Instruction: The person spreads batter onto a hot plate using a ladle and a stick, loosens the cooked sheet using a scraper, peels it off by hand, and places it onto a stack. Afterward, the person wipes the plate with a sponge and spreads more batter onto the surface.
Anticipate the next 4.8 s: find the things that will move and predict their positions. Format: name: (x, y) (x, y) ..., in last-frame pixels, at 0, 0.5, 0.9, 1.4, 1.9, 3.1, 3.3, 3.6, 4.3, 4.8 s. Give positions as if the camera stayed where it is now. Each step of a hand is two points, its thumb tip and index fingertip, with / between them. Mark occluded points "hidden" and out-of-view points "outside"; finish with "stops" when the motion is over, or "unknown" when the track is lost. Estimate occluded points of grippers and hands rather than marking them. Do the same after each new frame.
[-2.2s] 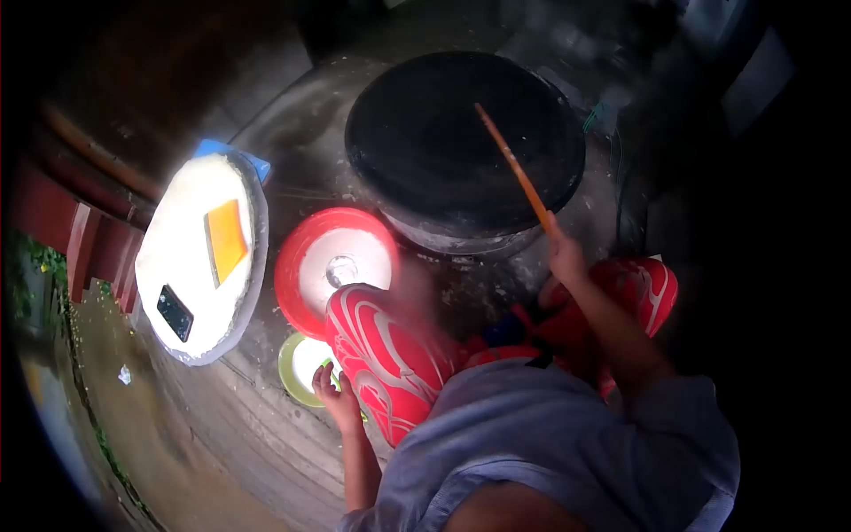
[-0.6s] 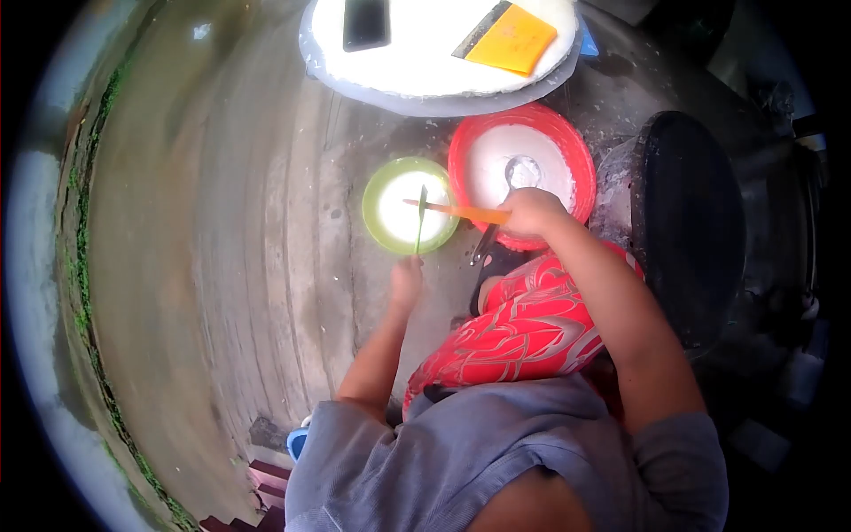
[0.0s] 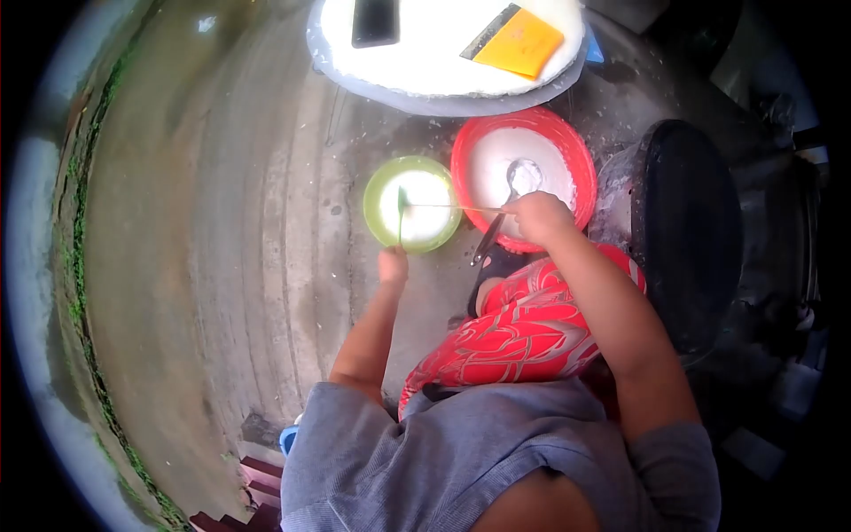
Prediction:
long wooden spreading stick: (472, 209) (470, 212) (475, 215) (480, 200) (549, 219) (668, 266) (661, 266) (662, 265) (669, 269) (679, 267)
metal ladle: (497, 222) (497, 222) (497, 222) (497, 222) (497, 222) (527, 191) (543, 210) (557, 192) (550, 231) (575, 224)
left hand: (399, 241)/(405, 253) (402, 246)/(409, 258) (408, 248)/(416, 258) (401, 261)/(397, 270) (445, 253)/(429, 244) (498, 209)/(490, 208) (507, 221)/(500, 225) (528, 203)/(518, 205) (523, 241)/(520, 247) (523, 235)/(530, 245)
right hand: (511, 217)/(512, 213) (513, 222)/(506, 214) (516, 228)/(512, 217) (521, 215)/(524, 211) (631, 266)/(626, 240) (677, 351)/(678, 336) (673, 353)/(674, 337) (674, 354)/(675, 337) (675, 351)/(676, 336) (678, 351)/(676, 344)

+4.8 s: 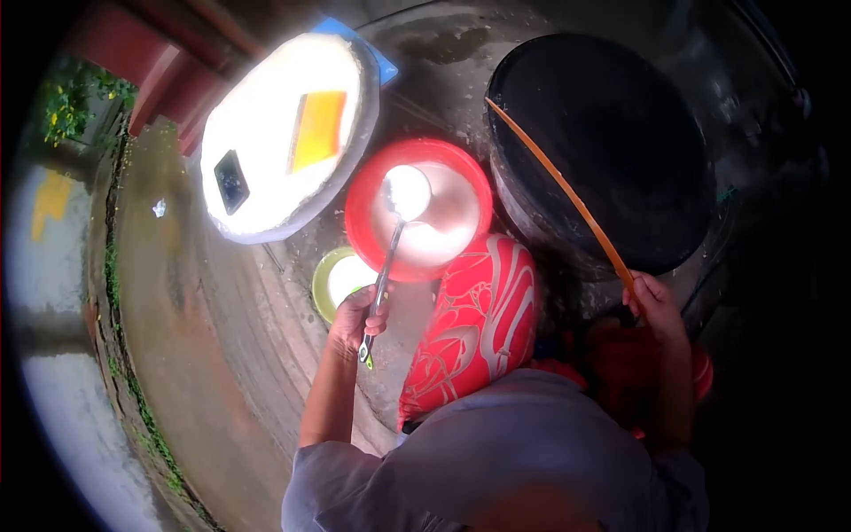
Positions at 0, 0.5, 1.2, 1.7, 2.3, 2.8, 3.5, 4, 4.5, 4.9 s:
long wooden spreading stick: (574, 198) (580, 193) (597, 144) (583, 149) (586, 121) (580, 110) (569, 98) (630, 100) (602, 105) (633, 90)
metal ladle: (390, 259) (354, 182) (530, 115) (534, 109) outside (486, 100) (435, 221) stops
left hand: (372, 288)/(388, 290) (333, 239)/(366, 232) (518, 141)/(527, 139) (520, 149)/(521, 138) (525, 23)/(551, 15) (440, 166)/(468, 147) (414, 250)/(432, 239) (411, 251)/(428, 240) stops
right hand: (631, 284)/(626, 277) (629, 289)/(627, 285) (633, 221)/(634, 186) (616, 209)/(614, 180) (625, 175)/(614, 146) (604, 158)/(602, 135) (591, 146)/(591, 120) (635, 139)/(641, 118) (614, 160)/(618, 131) (635, 128)/(643, 107)

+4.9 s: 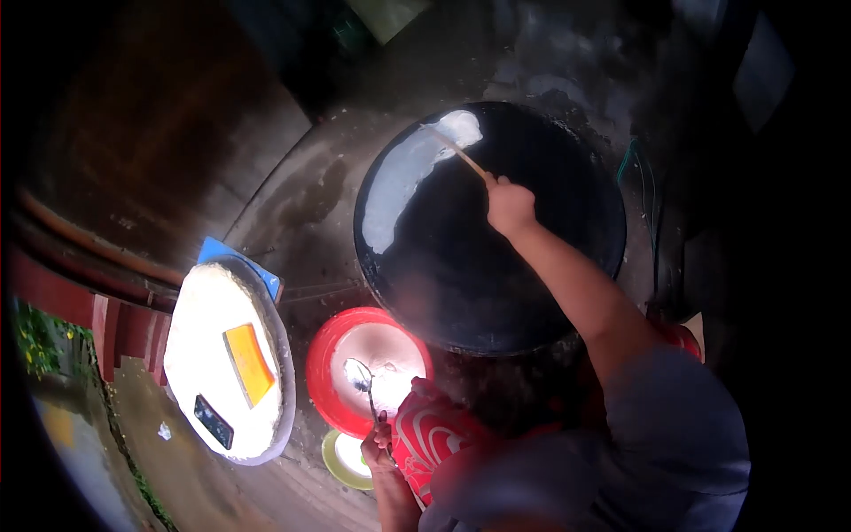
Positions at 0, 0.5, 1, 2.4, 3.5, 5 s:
long wooden spreading stick: (473, 165) (519, 174) (502, 179) (568, 168) (555, 189) (471, 275)
left hand: (374, 426)/(381, 414) (373, 424)/(380, 414) (369, 424)/(378, 413) (359, 407)/(358, 406) (360, 412)/(368, 404) (360, 423)/(369, 416)
right hand: (496, 200)/(492, 173) (535, 222)/(539, 189) (530, 231)/(523, 196) (591, 187)/(579, 178) (581, 216)/(576, 203) (502, 283)/(491, 274)

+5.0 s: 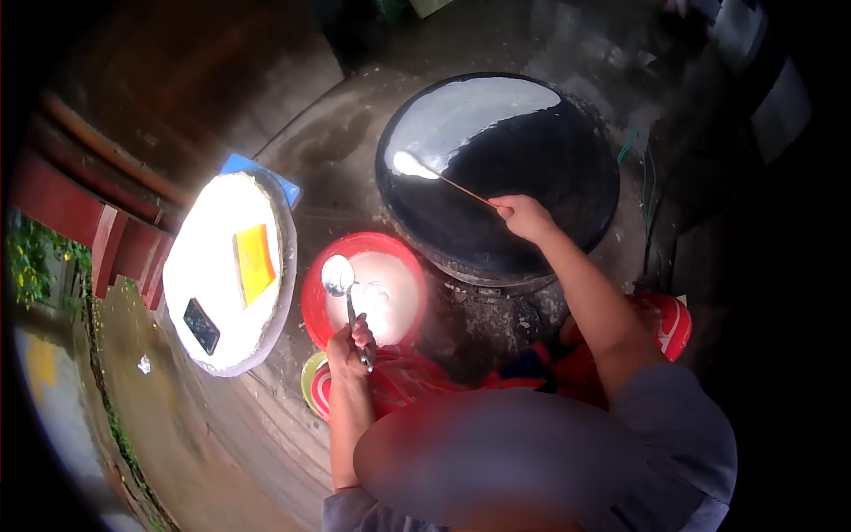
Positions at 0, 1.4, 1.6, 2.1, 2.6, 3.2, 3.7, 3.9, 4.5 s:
long wooden spreading stick: (476, 197) (395, 243) (424, 257) (426, 279) (462, 267) (488, 281) (552, 257) (568, 256) (591, 250)
metal ladle: (351, 311) (340, 326) (340, 330) (341, 335) (344, 336) (347, 334) (350, 327) (351, 325) (360, 312)
left hand: (351, 322)/(361, 315) (340, 340)/(352, 332) (339, 343)/(352, 336) (339, 344)/(352, 337) (343, 344)/(352, 340) (347, 339)/(352, 339) (347, 332)/(355, 332) (350, 328)/(357, 330) (357, 315)/(365, 313)
right hand: (502, 207)/(493, 200) (408, 279)/(411, 248) (419, 301)/(434, 260) (430, 327)/(440, 284) (465, 314)/(473, 273) (507, 329)/(510, 292) (567, 303)/(565, 271) (568, 288)/(570, 261) (621, 283)/(615, 261)

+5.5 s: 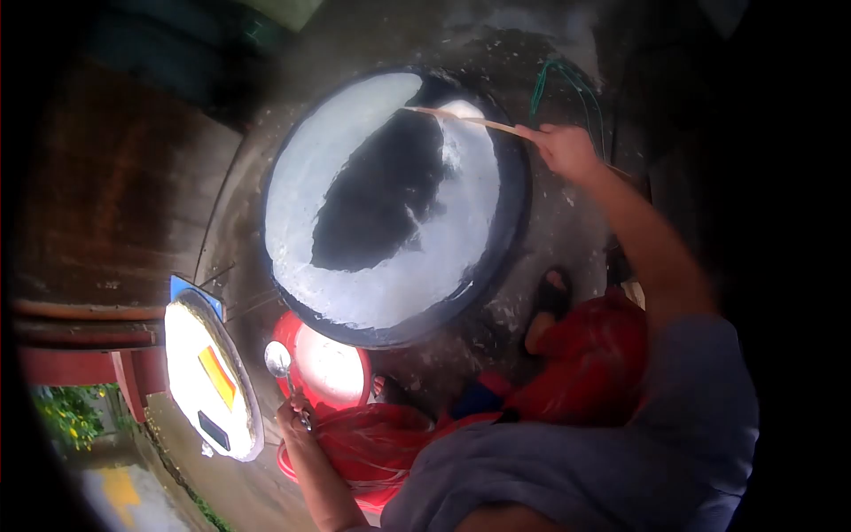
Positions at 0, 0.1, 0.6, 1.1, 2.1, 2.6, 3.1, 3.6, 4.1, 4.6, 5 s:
long wooden spreading stick: (495, 125) (475, 118) (435, 87) (459, 123) (377, 212) (388, 207) (341, 283) (355, 306) (418, 210) (464, 196) (463, 198)
right hand: (545, 146)/(523, 132) (515, 136)/(493, 120) (481, 110)/(467, 93) (486, 144)/(478, 135) (421, 221)/(409, 213) (421, 225)/(414, 215) (402, 317)/(372, 292) (410, 327)/(388, 309) (468, 256)/(457, 232) (497, 253)/(499, 228) (510, 220)/(499, 210)

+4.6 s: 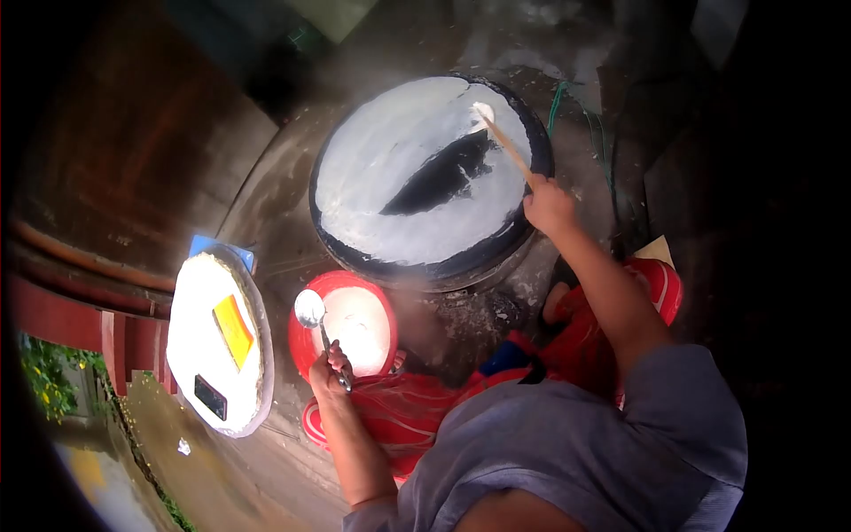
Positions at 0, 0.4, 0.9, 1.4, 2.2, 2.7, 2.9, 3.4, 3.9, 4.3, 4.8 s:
long wooden spreading stick: (512, 152) (508, 159) (514, 163) (450, 202) (472, 204) (469, 223) (523, 183) (525, 185) (510, 210) (498, 230) (481, 229)
metal ladle: (326, 340) (325, 341) (326, 341) (326, 343) (327, 344) (327, 344) (329, 344) (327, 349) (326, 345) (332, 347) (373, 334)
left hand: (324, 349)/(333, 342) (324, 349)/(333, 342) (325, 351)/(332, 345) (326, 353)/(333, 347) (328, 353)/(335, 348) (327, 352)/(335, 347) (327, 353)/(335, 349) (326, 354)/(334, 350) (324, 357)/(335, 349) (328, 370)/(345, 359) (369, 361)/(387, 354)
right hand: (536, 196)/(537, 179) (544, 175)/(534, 170) (528, 192)/(521, 183) (483, 219)/(473, 211) (502, 242)/(492, 217) (516, 260)/(500, 236) (554, 230)/(546, 203) (564, 205)/(553, 196) (547, 232)/(537, 221) (533, 254)/(522, 242) (513, 266)/(505, 250)

